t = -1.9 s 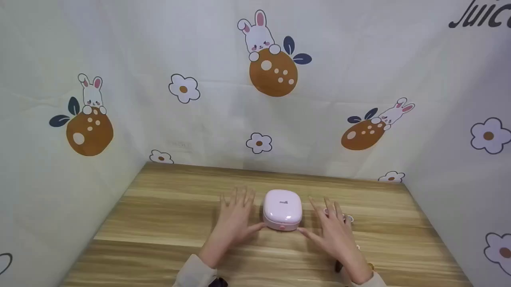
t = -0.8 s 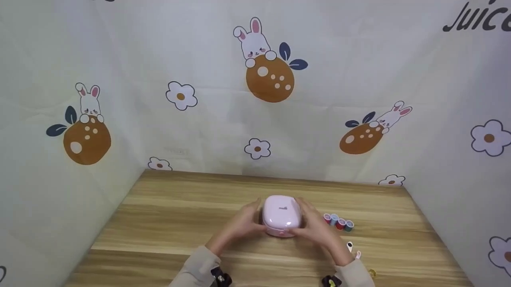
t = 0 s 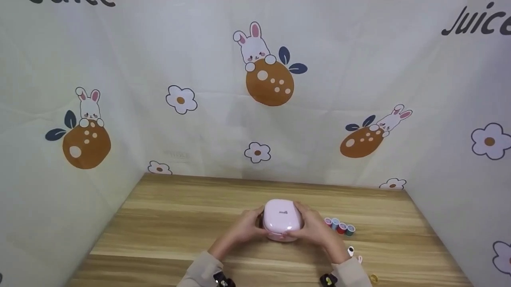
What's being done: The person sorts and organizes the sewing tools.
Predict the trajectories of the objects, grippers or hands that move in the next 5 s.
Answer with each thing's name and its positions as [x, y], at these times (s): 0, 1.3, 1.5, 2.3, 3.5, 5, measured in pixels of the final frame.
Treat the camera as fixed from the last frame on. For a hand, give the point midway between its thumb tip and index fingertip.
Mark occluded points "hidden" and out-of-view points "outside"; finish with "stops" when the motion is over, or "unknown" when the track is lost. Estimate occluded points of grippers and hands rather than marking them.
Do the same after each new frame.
right hand: [286, 219] [284, 220] [283, 219] [283, 218] [284, 222] [287, 191]

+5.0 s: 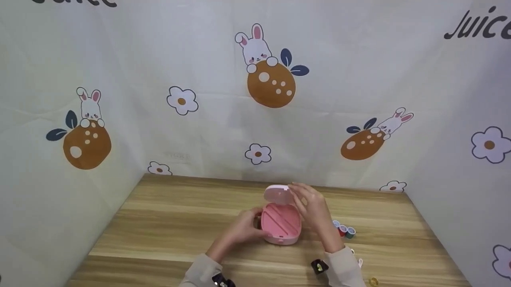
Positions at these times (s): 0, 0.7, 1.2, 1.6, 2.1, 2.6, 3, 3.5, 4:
right hand: [287, 193] [289, 185] [292, 184] [290, 185] [288, 185] [286, 196] [280, 213] [278, 223] [279, 225]

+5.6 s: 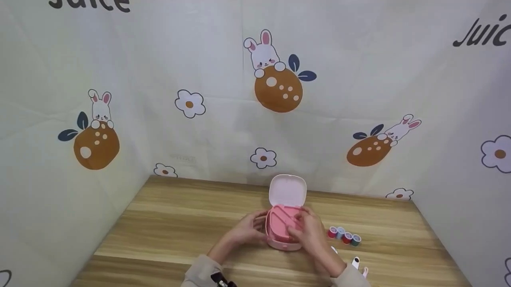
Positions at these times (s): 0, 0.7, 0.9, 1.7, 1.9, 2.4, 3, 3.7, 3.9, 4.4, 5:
pink divider tray: [287, 222] [300, 217] [302, 216] [324, 206] [330, 205] [351, 201] [366, 205] [375, 211] [376, 215] [374, 221] [369, 228]
right hand: [288, 225] [302, 220] [304, 220] [326, 210] [333, 208] [353, 206] [368, 209] [378, 214] [380, 219] [377, 224] [373, 229]

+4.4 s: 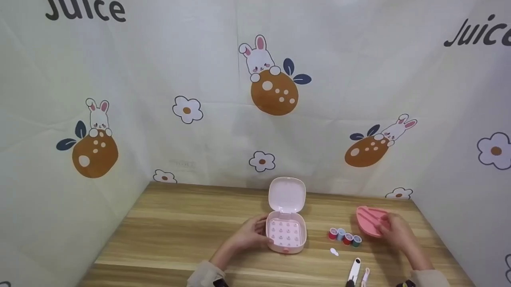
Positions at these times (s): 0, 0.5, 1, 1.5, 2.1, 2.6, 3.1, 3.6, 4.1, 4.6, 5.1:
dark green thread spool: [356, 241] [356, 241] [356, 241] [356, 241] [356, 241] [356, 241] [356, 241] [357, 239] [358, 238] [357, 231] [359, 226]

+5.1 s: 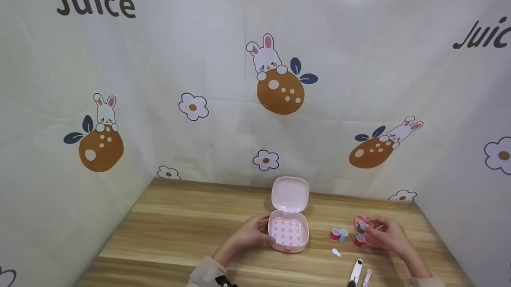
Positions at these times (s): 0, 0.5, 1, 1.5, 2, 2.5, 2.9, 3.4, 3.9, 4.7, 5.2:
dark green thread spool: [362, 227] [353, 222] [342, 220] [332, 220] [322, 218] [315, 218] [310, 218] [305, 218] [301, 219] stops
right hand: [361, 228] [352, 223] [340, 222] [330, 221] [321, 219] [313, 218] [309, 219] [303, 219] [299, 220] [297, 221] [296, 222]

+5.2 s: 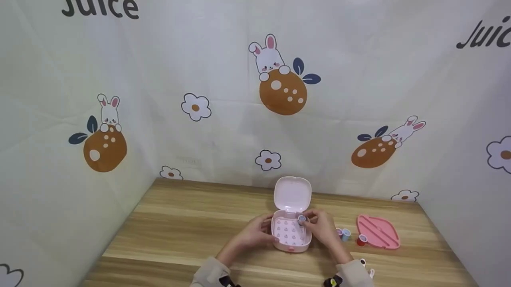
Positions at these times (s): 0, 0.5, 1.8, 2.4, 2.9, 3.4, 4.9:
right hand: [298, 222] [298, 223] [298, 223] [300, 224] [303, 225] [307, 226] [341, 226]

